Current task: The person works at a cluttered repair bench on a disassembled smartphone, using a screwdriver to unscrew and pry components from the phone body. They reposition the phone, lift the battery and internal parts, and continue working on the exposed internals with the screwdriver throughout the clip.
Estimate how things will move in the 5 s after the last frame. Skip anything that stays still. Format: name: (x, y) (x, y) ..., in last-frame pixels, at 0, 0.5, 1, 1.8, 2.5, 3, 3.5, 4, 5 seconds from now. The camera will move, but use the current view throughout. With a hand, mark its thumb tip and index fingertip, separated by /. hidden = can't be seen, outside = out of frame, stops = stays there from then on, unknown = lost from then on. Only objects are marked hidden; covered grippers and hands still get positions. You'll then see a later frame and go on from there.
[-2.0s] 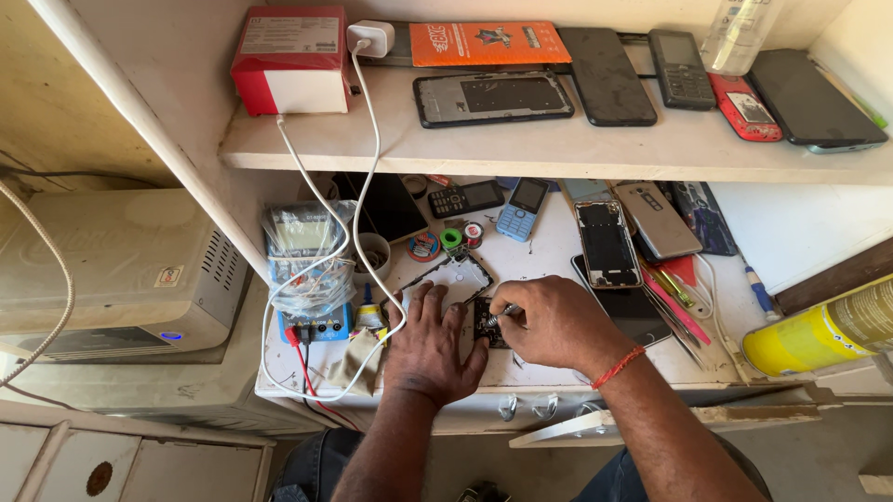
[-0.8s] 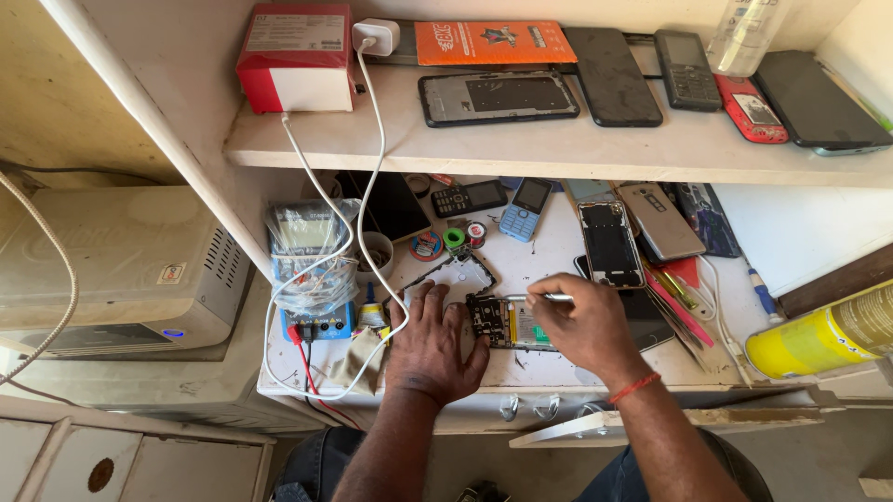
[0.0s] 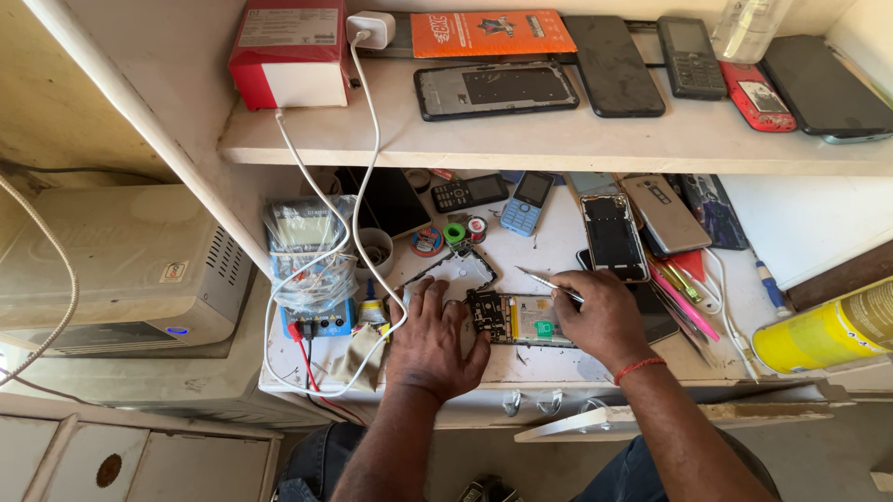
opened smartphone with exposed battery: (530, 319) (530, 319) (526, 318) (552, 320) (566, 330) (556, 324) (548, 326) (553, 335) (550, 334)
small black motherboard cover plate: (488, 314) (486, 313) (486, 315) (514, 312) (470, 279) (459, 279) stops
left hand: (485, 336)/(458, 308) (470, 339)/(454, 308) (466, 338)/(457, 309) (463, 340)/(453, 307) (464, 339)/(439, 268) (468, 336)/(452, 280) (475, 330)/(452, 279) stops
right hand: (556, 294)/(555, 281) (505, 344)/(503, 285) (500, 345)/(497, 291) (522, 344)/(534, 297) (473, 312)/(491, 271) (549, 355)/(559, 302) (528, 345)/(556, 298) (565, 315)/(553, 298) (558, 322)/(553, 302)

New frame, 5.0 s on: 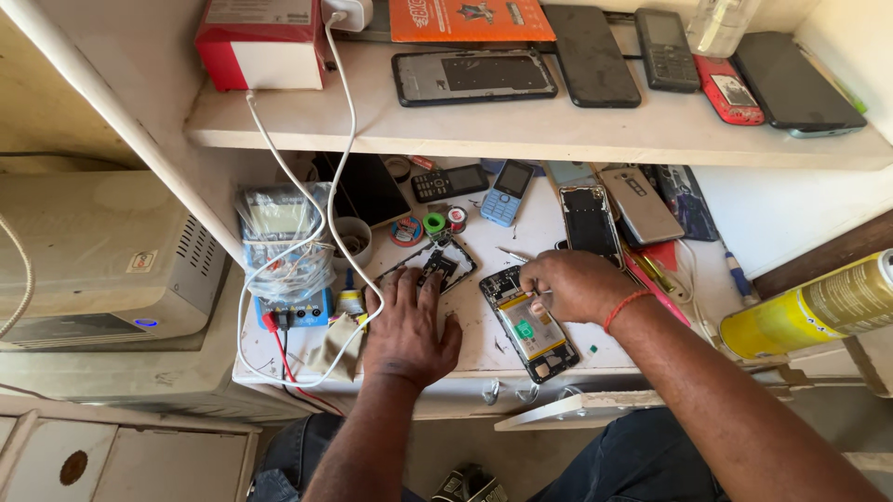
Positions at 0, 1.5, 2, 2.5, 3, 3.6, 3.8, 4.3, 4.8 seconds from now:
left hand: (453, 319)/(431, 268) (455, 320)/(433, 272) (452, 320)/(430, 272) (455, 318)/(433, 268) (492, 349)/(486, 294) (533, 402)/(492, 311) (530, 391)/(491, 309) (523, 376)/(491, 320) (521, 378)/(489, 327)
right hand: (537, 312)/(532, 293) (541, 317)/(536, 296) (504, 329)/(522, 305) (531, 310)/(535, 293) (528, 308)/(532, 296) (530, 317)/(531, 298) (537, 314)/(535, 296) (539, 317)/(544, 314) (541, 319)/(545, 314)

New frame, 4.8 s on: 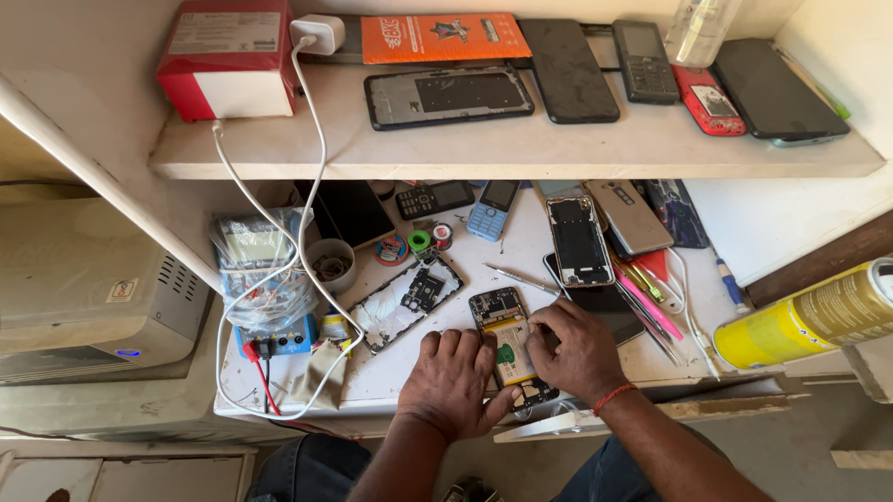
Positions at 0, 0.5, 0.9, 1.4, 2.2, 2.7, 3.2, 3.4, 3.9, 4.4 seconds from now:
long metal pry spudger: hidden hidden hidden hidden hidden hidden hidden (643, 294) (560, 281) (601, 285)
metal tweezers: (558, 283) (558, 283) (575, 309) (648, 332) (632, 299) (622, 293) (632, 317) stops
left hand: (515, 394)/(481, 342) (516, 397)/(484, 341) (525, 423)/(482, 342) stops
right hand: (533, 332)/(537, 327) (530, 331)/(534, 327) (575, 322)/(574, 306) (657, 357)/(662, 343) (656, 319)/(660, 306) (639, 309)/(632, 294) (646, 311)/(651, 307) (666, 315)/(675, 309) (563, 319)/(576, 287) (583, 293)/(598, 285)

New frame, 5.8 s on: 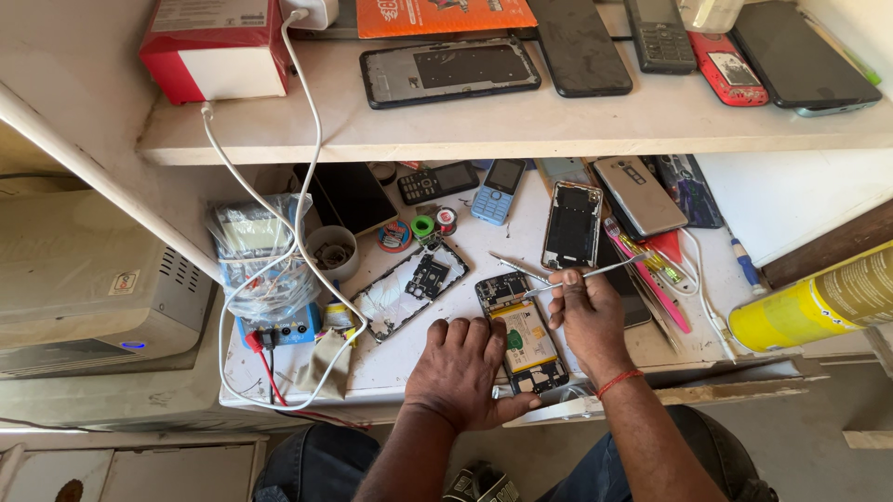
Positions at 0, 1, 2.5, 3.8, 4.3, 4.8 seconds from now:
long metal pry spudger: (586, 275) (587, 273) (549, 241) (522, 236) stops
right hand: (568, 273)/(552, 281) (569, 272)/(553, 281) (533, 253)/(536, 230) (515, 248)/(510, 231) stops

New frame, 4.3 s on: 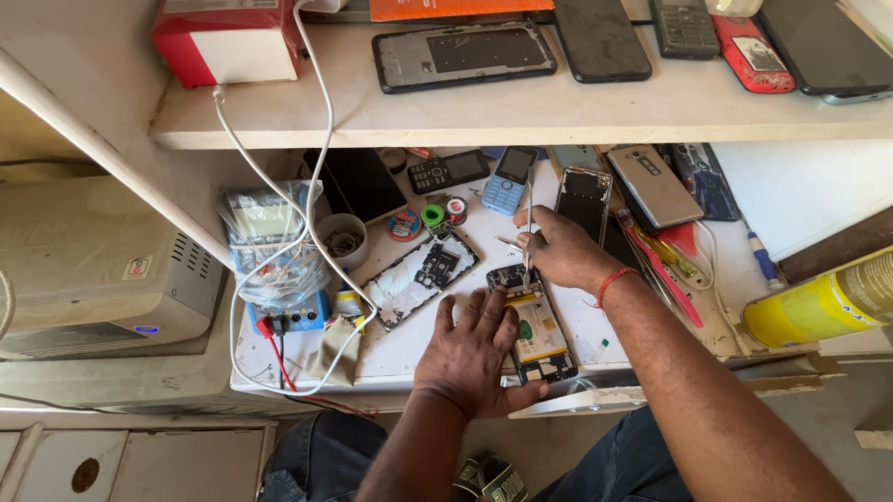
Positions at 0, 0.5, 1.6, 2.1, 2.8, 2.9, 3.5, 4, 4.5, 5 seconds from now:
long metal pry spudger: (529, 230) (529, 229) (533, 237) (538, 240) (536, 235) (536, 236) (529, 245) (526, 250) (543, 237) (524, 267)
right hand: (521, 236)/(520, 224) (522, 237)/(518, 224) (521, 256)/(524, 247) (531, 253)/(533, 250) (524, 247)/(527, 243) (522, 251)/(526, 246) (518, 261)/(516, 257) (517, 267)/(515, 262) (528, 253)/(532, 249) (511, 277)/(518, 273)

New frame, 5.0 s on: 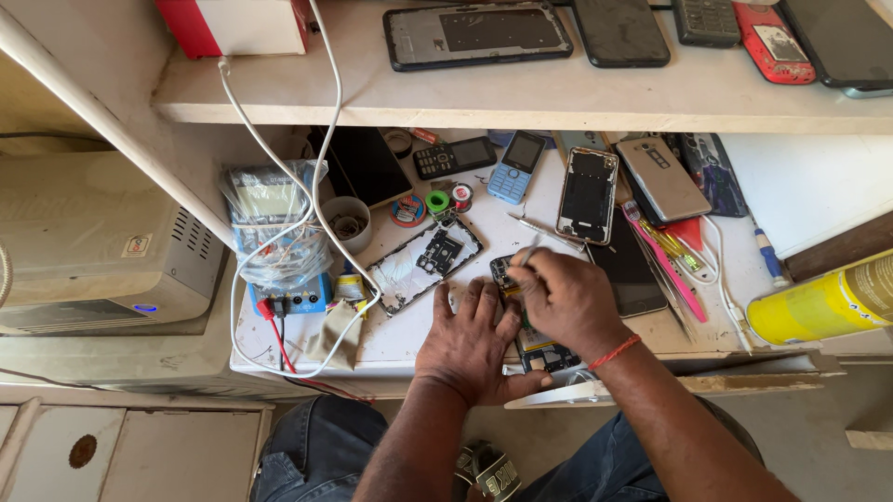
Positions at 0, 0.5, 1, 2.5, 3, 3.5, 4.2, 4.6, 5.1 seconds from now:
long metal pry spudger: (527, 257) (570, 245) (614, 229) (586, 241) (588, 234) (577, 240) (570, 243) (570, 244) (547, 264)
right hand: (514, 267)/(521, 263) (547, 252)/(547, 256) (599, 230)/(596, 236) (560, 254)/(570, 253) (564, 245)/(570, 241) (558, 245)/(562, 241) (557, 248)/(556, 244) (558, 249)/(559, 245) (549, 264)/(545, 256)

